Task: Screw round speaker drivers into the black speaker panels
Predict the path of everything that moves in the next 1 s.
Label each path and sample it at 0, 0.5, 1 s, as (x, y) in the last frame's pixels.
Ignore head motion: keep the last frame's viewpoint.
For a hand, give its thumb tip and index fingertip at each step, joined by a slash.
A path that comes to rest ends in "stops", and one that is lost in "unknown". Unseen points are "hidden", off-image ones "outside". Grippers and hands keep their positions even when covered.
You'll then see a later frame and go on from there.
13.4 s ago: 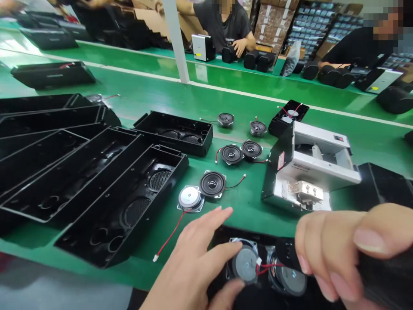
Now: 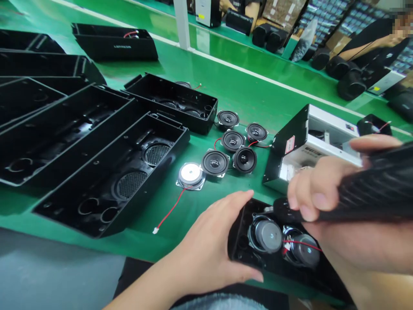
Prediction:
black speaker panel with two drivers: (284, 248) (284, 247) (292, 245)
left hand: (263, 287)/(253, 194) (264, 282)/(254, 193) (255, 220)/(256, 228)

